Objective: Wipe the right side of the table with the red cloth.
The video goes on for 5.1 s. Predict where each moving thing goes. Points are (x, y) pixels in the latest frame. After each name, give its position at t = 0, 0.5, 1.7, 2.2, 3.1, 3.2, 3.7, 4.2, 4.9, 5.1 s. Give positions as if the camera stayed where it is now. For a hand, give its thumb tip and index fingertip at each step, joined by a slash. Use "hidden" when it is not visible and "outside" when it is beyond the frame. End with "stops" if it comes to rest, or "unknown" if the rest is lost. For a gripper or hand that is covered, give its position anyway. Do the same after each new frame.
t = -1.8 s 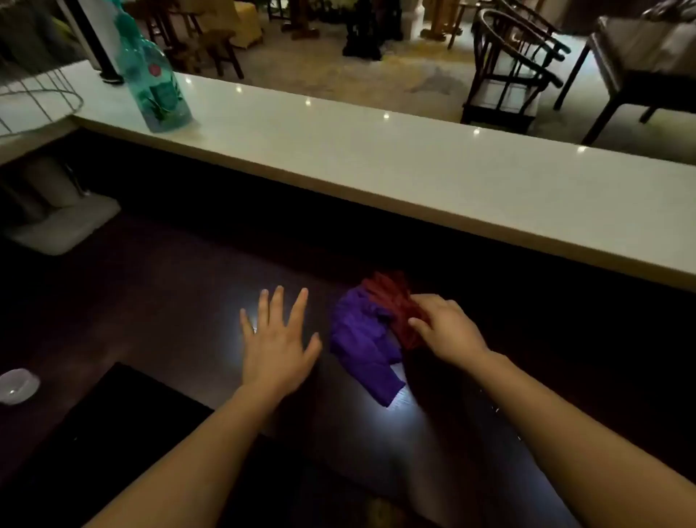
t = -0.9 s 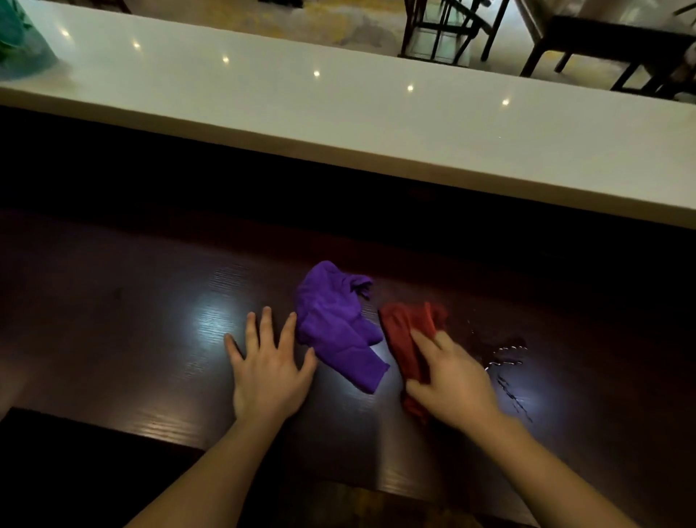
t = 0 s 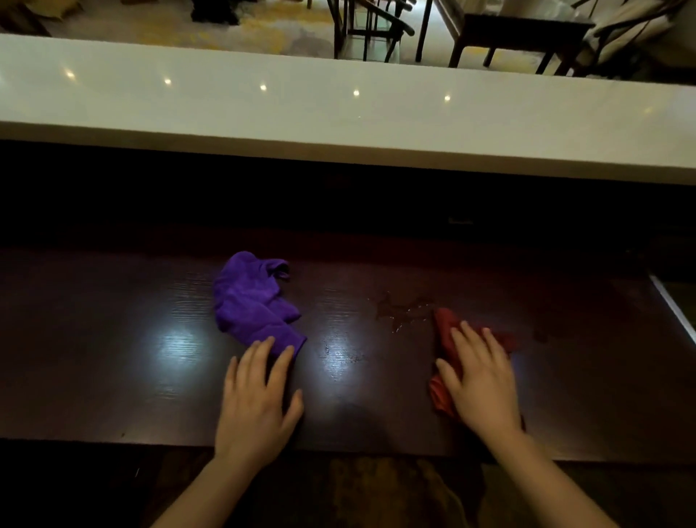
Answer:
red cloth: (457, 354) (448, 310) (427, 323) (430, 319) (423, 341) (427, 306) (381, 355) (359, 347) (382, 352) (395, 325)
left hand: (297, 392)/(285, 353) (321, 375)/(306, 340) (315, 372)/(306, 337) (315, 372)/(305, 338) (314, 371)/(305, 338) (315, 371)/(305, 338) (314, 371)/(305, 338) (312, 371)/(299, 344) (304, 369)/(281, 338) (305, 369)/(283, 339)
right hand: (441, 362)/(457, 331) (433, 312)/(441, 291) (410, 332)/(417, 306) (417, 324)/(422, 300) (417, 346)/(413, 325) (417, 303)/(421, 286) (377, 373)/(369, 350) (352, 365)/(341, 348) (391, 363)/(373, 354) (402, 305)/(392, 291)

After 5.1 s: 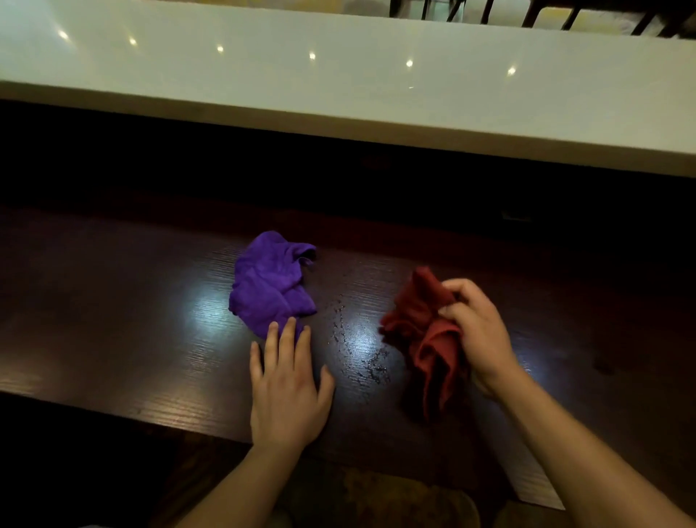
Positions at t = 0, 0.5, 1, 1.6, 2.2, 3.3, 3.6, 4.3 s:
red cloth: (426, 335) (393, 339) (341, 314) (405, 349) (446, 331) (572, 373) (595, 389) (562, 373)
left hand: (322, 368)/(303, 333) (321, 370)/(304, 333) (319, 369)/(300, 329) (323, 366)/(307, 335) (323, 366)/(306, 333) (434, 384)/(411, 340) stops
right hand: (437, 313)/(428, 297) (382, 391)/(382, 346) (330, 351)/(322, 330) (409, 390)/(396, 362) (439, 365)/(430, 339) (548, 397)/(542, 371) (591, 427)/(579, 394) (550, 407)/(542, 377)

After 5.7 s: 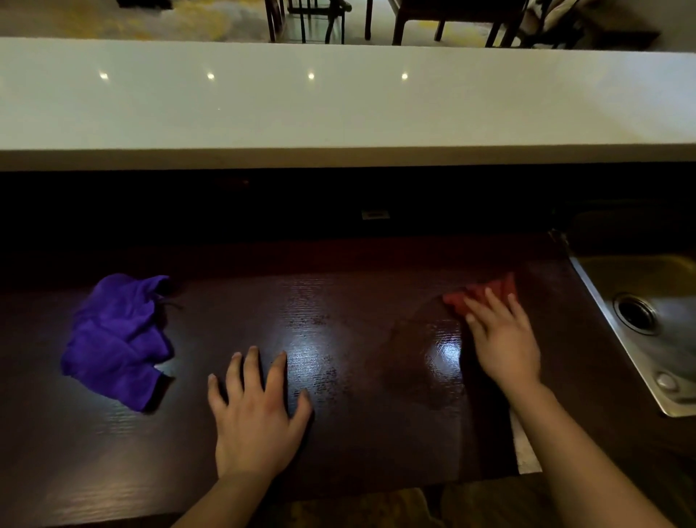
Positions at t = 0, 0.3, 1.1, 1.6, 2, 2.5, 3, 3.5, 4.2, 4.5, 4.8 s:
red cloth: (483, 302) (371, 324) (406, 292) (390, 337) (393, 311) (350, 299) (384, 328) (485, 326) (508, 267) (366, 266) (370, 277)
right hand: (471, 319)/(468, 300) (367, 359)/(355, 338) (402, 320)/(395, 301) (423, 303)/(417, 298) (368, 338)/(366, 307) (342, 327)/(327, 303) (379, 359)/(363, 336) (470, 347)/(458, 322) (482, 265)/(485, 251) (344, 280)/(339, 263) (359, 299)/(350, 281)

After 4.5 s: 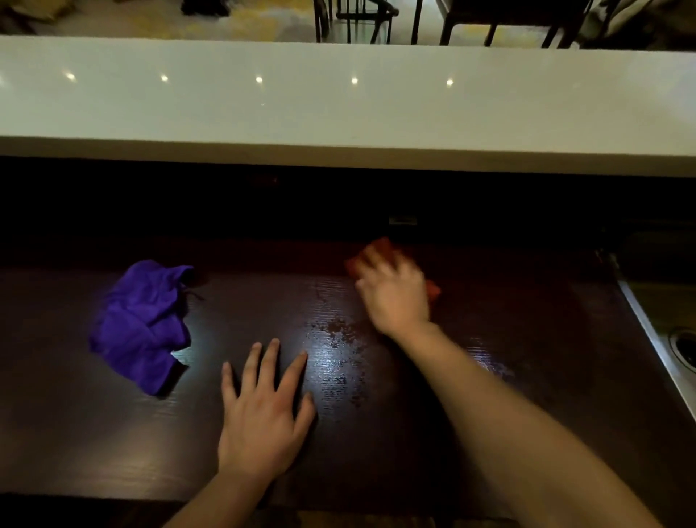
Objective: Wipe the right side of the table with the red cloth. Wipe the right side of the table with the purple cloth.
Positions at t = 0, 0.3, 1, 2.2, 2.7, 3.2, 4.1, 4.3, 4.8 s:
red cloth: (387, 272) (393, 283) (404, 320) (392, 356) (274, 310) (242, 280) (238, 288) stops
purple cloth: (141, 324) (141, 324) (141, 324) (141, 324) (141, 324) (141, 324) (240, 313) (276, 392) (317, 332)
left hand: (306, 396)/(299, 359) (305, 397)/(301, 359) (207, 427)/(224, 384) (203, 422)/(215, 380) (196, 424)/(205, 385) (200, 425)/(207, 385) (182, 401)/(175, 354) (193, 401)/(191, 360) (188, 401)/(185, 358)
right hand: (363, 284)/(359, 266) (377, 306)/(369, 286) (355, 328)/(365, 305) (350, 383)/(356, 355) (241, 337)/(237, 316) (179, 291)/(186, 259) (247, 290)/(253, 286) (247, 384)/(266, 350) (281, 341)/(297, 308)

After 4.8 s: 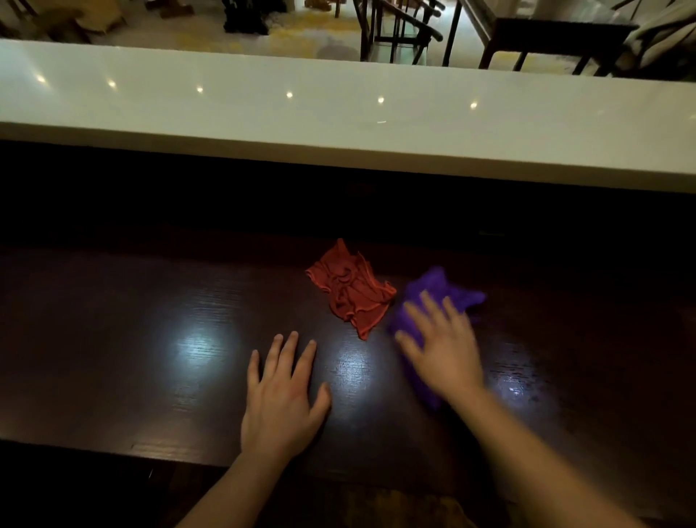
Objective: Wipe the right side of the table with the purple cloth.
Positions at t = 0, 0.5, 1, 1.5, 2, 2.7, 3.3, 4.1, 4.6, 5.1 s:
purple cloth: (432, 330) (317, 368) (440, 375) (481, 431) (471, 371) (611, 406) (632, 406) (661, 399) (651, 384) (598, 365)
left hand: (322, 386)/(309, 347) (295, 371)/(290, 348) (326, 388)/(320, 357) (425, 395)/(418, 364) (420, 398)/(416, 364) (441, 401)/(436, 362) (445, 399)/(433, 352) (443, 400)/(430, 355) (440, 399)/(429, 357) (436, 401)/(427, 359)
right hand: (399, 336)/(408, 307) (297, 385)/(287, 349) (409, 385)/(414, 349) (453, 447)/(448, 402) (446, 387)/(444, 349) (577, 404)/(591, 372) (582, 392)/(599, 366) (623, 386)/(634, 365) (617, 378)/(626, 353) (567, 366)/(568, 340)

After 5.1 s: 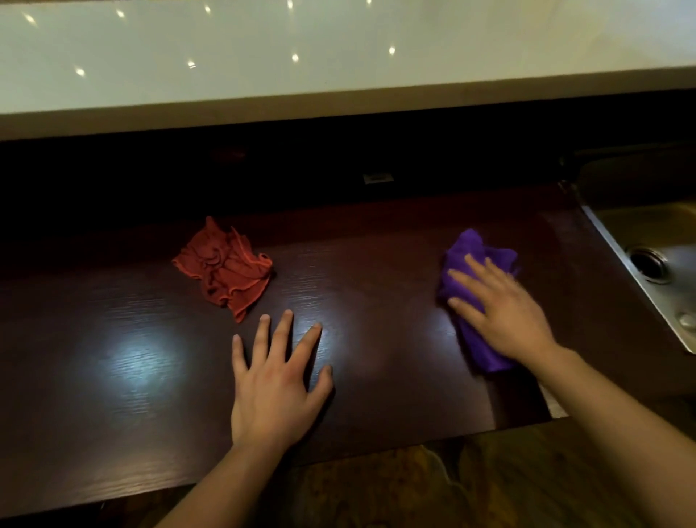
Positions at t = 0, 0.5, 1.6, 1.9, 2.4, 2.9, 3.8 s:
purple cloth: (478, 294) (427, 316) (325, 291) (465, 243) (460, 330) (330, 291) (279, 361)
left hand: (326, 368)/(314, 328) (325, 369)/(314, 329) (322, 372)/(292, 316) (317, 367)/(292, 325) (319, 369)/(296, 331) (309, 370)/(291, 332) (201, 384)/(187, 352)
right hand: (451, 302)/(454, 275) (402, 338)/(396, 306) (311, 320)/(301, 289) (439, 244)/(446, 222) (429, 340)/(434, 310) (305, 319)/(302, 287) (258, 404)/(250, 364)

